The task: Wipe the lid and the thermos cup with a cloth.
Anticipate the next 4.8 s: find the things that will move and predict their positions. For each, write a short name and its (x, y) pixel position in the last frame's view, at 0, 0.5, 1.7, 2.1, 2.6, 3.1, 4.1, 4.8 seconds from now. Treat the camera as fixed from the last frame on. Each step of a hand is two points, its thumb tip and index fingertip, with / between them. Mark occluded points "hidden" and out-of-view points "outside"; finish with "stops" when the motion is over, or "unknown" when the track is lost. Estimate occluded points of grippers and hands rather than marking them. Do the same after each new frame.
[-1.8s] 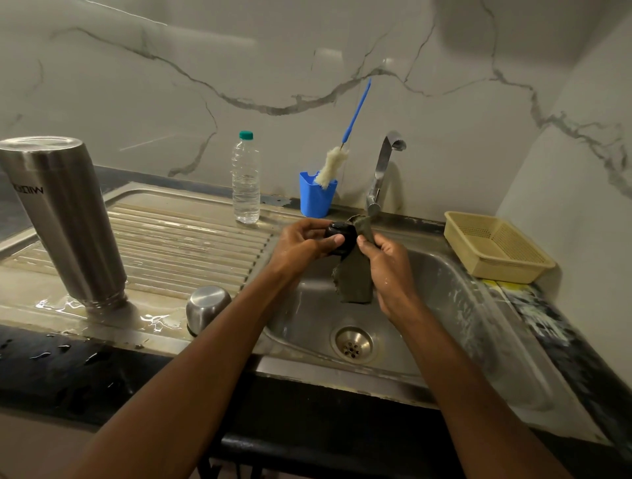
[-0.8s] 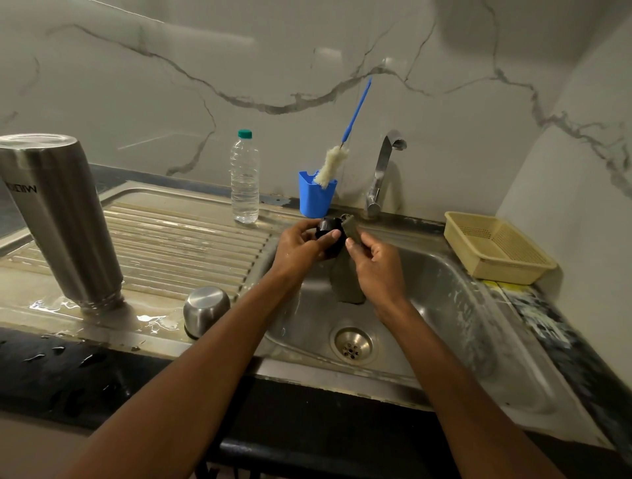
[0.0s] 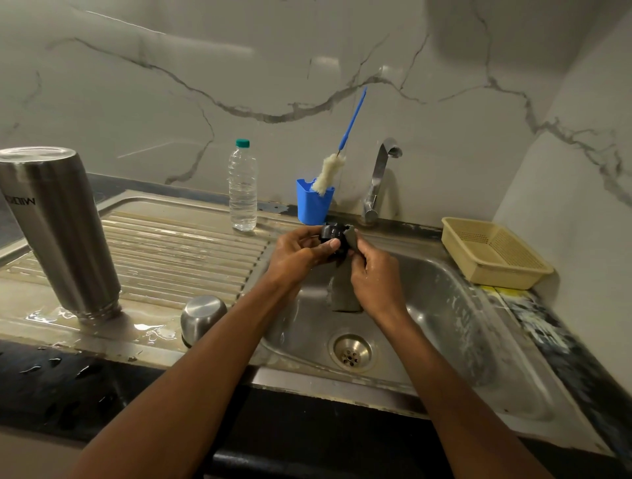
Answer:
black thermos lid: (335, 240) (334, 238) (335, 236) (335, 235) (333, 233) (337, 237) (316, 244) (331, 250)
olive green cloth: (344, 278) (341, 277) (342, 278) (344, 271) (348, 265) (348, 278) (339, 272) (347, 277)
left hand: (335, 246)/(333, 233) (337, 248)/(330, 233) (328, 231)/(332, 233) (329, 231)/(338, 230) (323, 229)/(334, 227) (333, 237)/(338, 230) (331, 256)/(328, 233) (342, 267)/(338, 243)
right hand: (358, 253)/(358, 225) (358, 251)/(358, 220) (356, 251)/(357, 220) (356, 250)/(355, 216) (357, 248)/(355, 215) (360, 251)/(358, 218) (351, 265)/(331, 235) (357, 259)/(346, 230)

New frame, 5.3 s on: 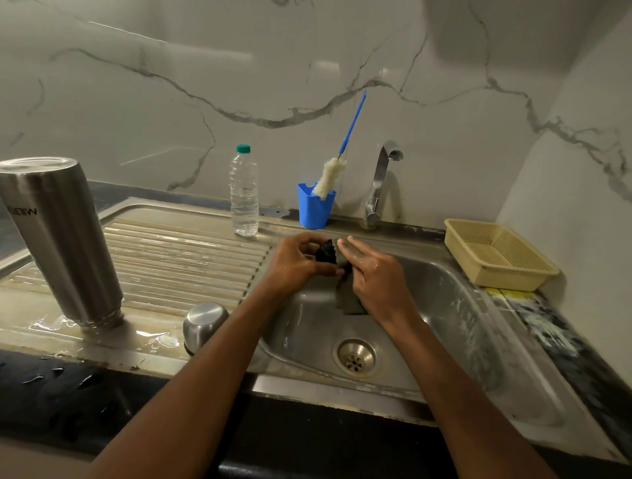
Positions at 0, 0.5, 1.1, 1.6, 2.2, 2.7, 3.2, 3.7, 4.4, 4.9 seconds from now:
black thermos lid: (326, 253) (307, 241) (155, 285) (151, 314) (155, 318) stops
olive green cloth: (347, 284) (350, 285) (340, 290) (332, 296) (333, 301) (328, 300) (338, 284) (414, 220) (365, 215) (375, 215)
steel thermos flask: (63, 242) (63, 242) (63, 242) (63, 242) (63, 242) (69, 243) (155, 160) (351, 253) (342, 259) (348, 261)
left hand: (338, 270)/(331, 244) (322, 255)/(301, 232) (176, 302)/(150, 272) (179, 328)/(147, 302) (78, 300)/(63, 279) (122, 251)/(47, 227) (201, 181)/(135, 146) (373, 274)/(349, 233) (359, 280)/(341, 234) (365, 283)/(348, 236)
right hand: (358, 265)/(346, 239) (359, 266)/(347, 241) (349, 268)/(330, 242) (346, 273)/(329, 245) (344, 279)/(330, 247) (336, 280)/(322, 248) (351, 263)/(347, 238) (432, 200)/(424, 201) (371, 223)/(360, 206) (383, 225)/(370, 209)

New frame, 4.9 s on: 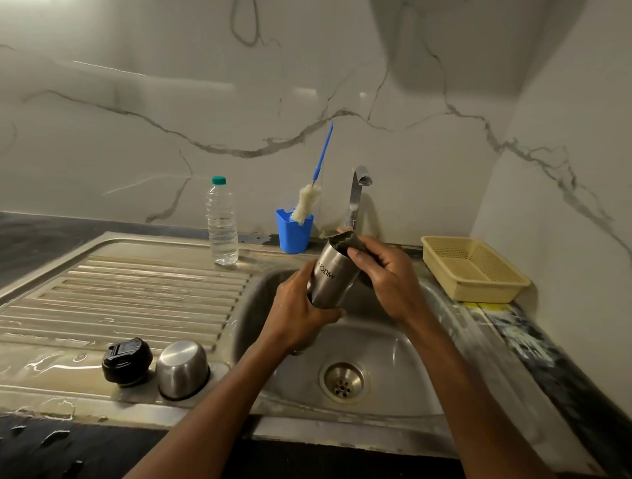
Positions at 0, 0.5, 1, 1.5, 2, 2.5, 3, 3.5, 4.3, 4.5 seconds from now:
olive green cloth: (346, 242) (354, 245) (353, 240) (325, 227) (310, 233) (332, 223) (342, 228) (345, 223) (346, 231) (329, 249)
steel thermos flask: (325, 287) (326, 294) (327, 295) (325, 294) (309, 290) (315, 287) (320, 290) (322, 293) (323, 294) (312, 294)
left hand: (343, 308)/(323, 262) (348, 312)/(328, 262) (352, 306)/(330, 260) (331, 270)/(328, 244) (308, 257)/(321, 250) (335, 267)/(313, 225) (338, 285)/(315, 225) (322, 257)/(318, 227) (326, 264)/(335, 275) (313, 256)/(326, 269)
right hand: (354, 252)/(341, 236) (361, 248)/(349, 234) (360, 250)/(352, 224) (338, 252)/(336, 214) (319, 263)/(318, 224) (337, 247)/(339, 211) (344, 250)/(345, 218) (347, 242)/(348, 211) (346, 251)/(348, 218) (333, 269)/(327, 239)

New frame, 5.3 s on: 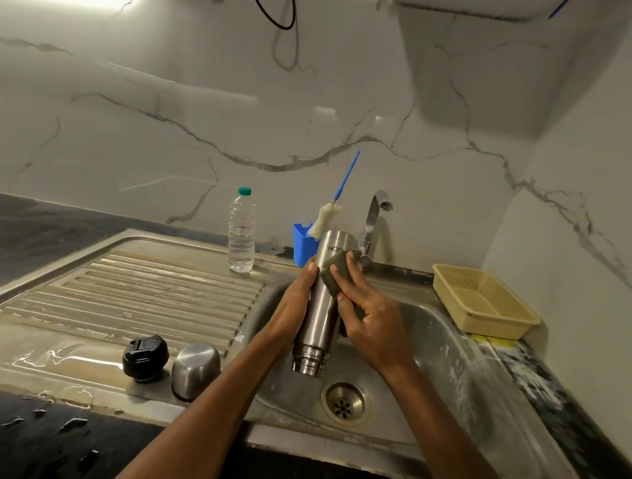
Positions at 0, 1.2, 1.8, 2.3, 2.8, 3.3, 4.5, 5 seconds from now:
olive green cloth: (335, 272) (315, 281) (298, 299) (345, 264) (340, 268) (355, 262) (313, 301) (312, 291)
steel thermos flask: (322, 303) (312, 292) (304, 296) (334, 313) (326, 307) (332, 315) (315, 300) (315, 303)
left hand: (319, 266)/(335, 272) (301, 262)/(329, 282) (288, 267)/(321, 286) (334, 278)/(347, 302) (329, 268)/(344, 294) (331, 274)/(342, 286) (303, 266)/(316, 269) (310, 269)/(328, 286)
right hand: (339, 297)/(334, 266) (325, 308)/(313, 275) (317, 321)/(296, 295) (356, 279)/(351, 251) (345, 287)/(339, 257) (353, 286)/(348, 256) (328, 322)/(307, 295) (324, 306)/(310, 281)

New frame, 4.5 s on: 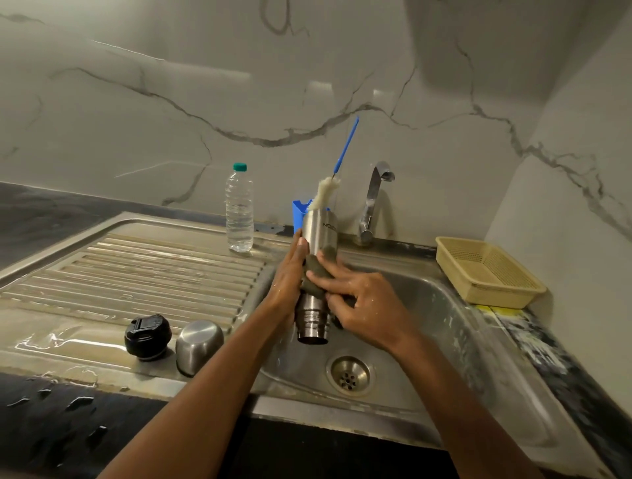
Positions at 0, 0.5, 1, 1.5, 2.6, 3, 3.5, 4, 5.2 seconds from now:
olive green cloth: (315, 275) (314, 265) (360, 230) (335, 238) (323, 255) (307, 287) (351, 227) (328, 258) (335, 249)
steel thermos flask: (317, 275) (317, 278) (342, 292) (329, 283) (325, 282) (316, 273) (338, 291) (330, 282) (328, 280)
left hand: (303, 240)/(317, 244) (310, 243)/(330, 260) (348, 259)/(356, 279) (329, 246)/(342, 267) (316, 251)/(333, 265) (308, 243)/(325, 261) (336, 251)/(348, 274) (326, 247)/(341, 265) (329, 245)/(340, 258)
right hand: (331, 295)/(308, 270) (326, 280)/(311, 255) (363, 243)/(355, 220) (343, 252)/(334, 225) (328, 279)/(316, 257) (322, 305)/(307, 283) (354, 239)/(351, 218) (340, 273)/(329, 249) (344, 266)/(336, 240)

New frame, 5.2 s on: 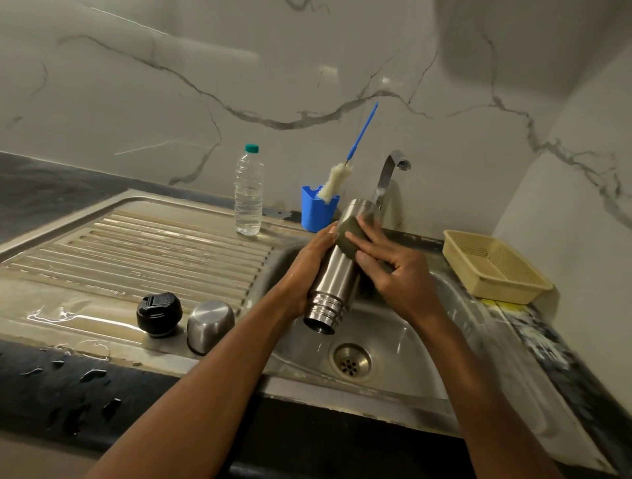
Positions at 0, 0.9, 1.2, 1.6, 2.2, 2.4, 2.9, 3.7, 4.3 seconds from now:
olive green cloth: (351, 236) (321, 262) (339, 245) (327, 264) (378, 219) (367, 226) (381, 211) (348, 227) (329, 262)
steel thermos flask: (340, 267) (320, 256) (335, 270) (330, 266) (353, 276) (348, 277) (351, 273) (338, 266) (332, 265)
left hand: (344, 232)/(352, 246) (316, 225)/(335, 243) (334, 232)/(350, 249) (329, 237)/(342, 247) (361, 245)/(366, 272) (355, 239)/(365, 266) (359, 242)/(358, 241) (339, 236)/(352, 258) (332, 234)/(347, 254)
right hand: (359, 253)/(351, 228) (334, 280)/(321, 257) (342, 261)/(334, 236) (342, 280)/(325, 261) (380, 231)/(376, 209) (368, 241)/(362, 217) (385, 225)/(384, 199) (352, 243)/(344, 216) (335, 276)/(323, 251)

